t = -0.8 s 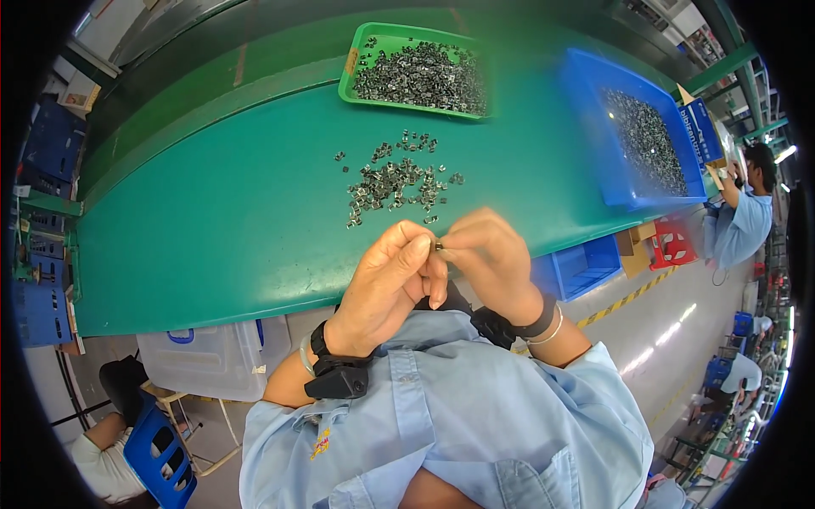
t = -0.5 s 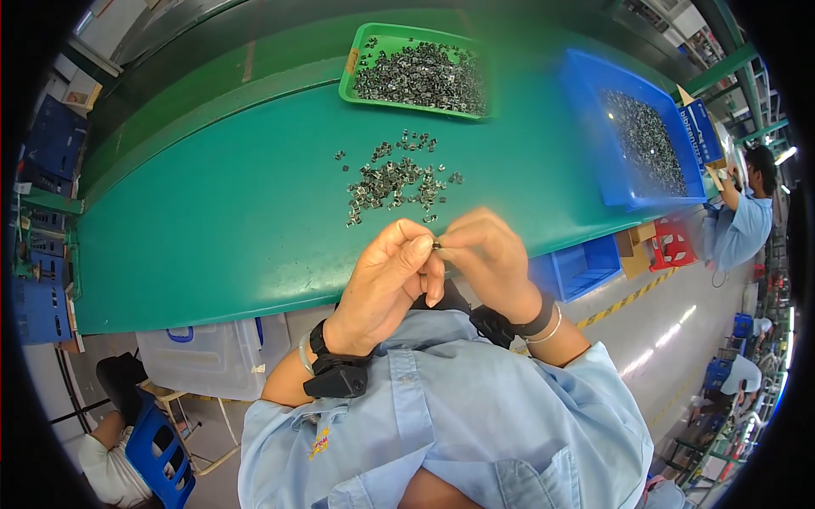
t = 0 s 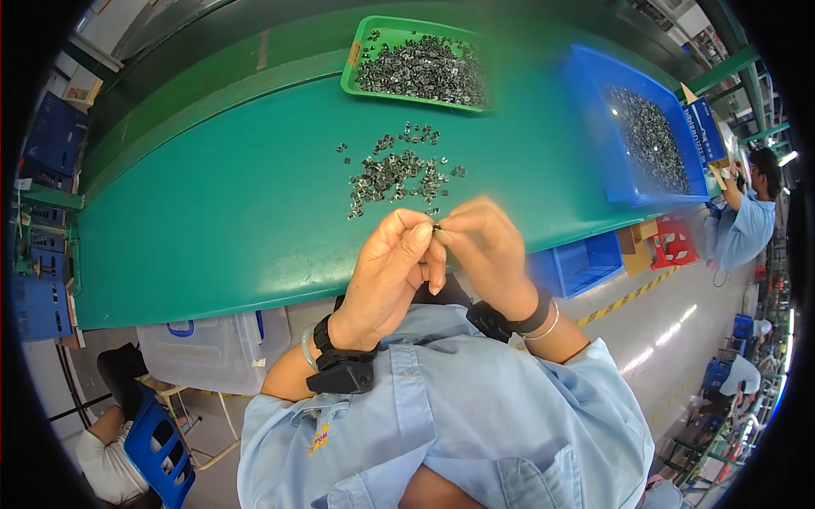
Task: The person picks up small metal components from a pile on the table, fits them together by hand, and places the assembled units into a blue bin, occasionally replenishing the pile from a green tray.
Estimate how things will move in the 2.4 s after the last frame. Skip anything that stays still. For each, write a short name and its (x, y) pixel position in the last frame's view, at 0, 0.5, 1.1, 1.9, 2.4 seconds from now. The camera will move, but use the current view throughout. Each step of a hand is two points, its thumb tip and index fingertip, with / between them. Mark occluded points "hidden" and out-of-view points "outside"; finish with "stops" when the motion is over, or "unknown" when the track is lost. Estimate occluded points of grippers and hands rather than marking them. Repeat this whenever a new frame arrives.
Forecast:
small dark metal component: (436, 227) (460, 78) hidden hidden hidden
left hand: (420, 225)/(432, 230) (394, 212)/(411, 206) (409, 237)/(417, 195) (415, 244)/(448, 262) (425, 256)/(461, 260)
right hand: (441, 235)/(449, 227) (466, 89)/(469, 76) (487, 214)/(387, 219) (457, 314)/(421, 261) (497, 288)/(450, 270)

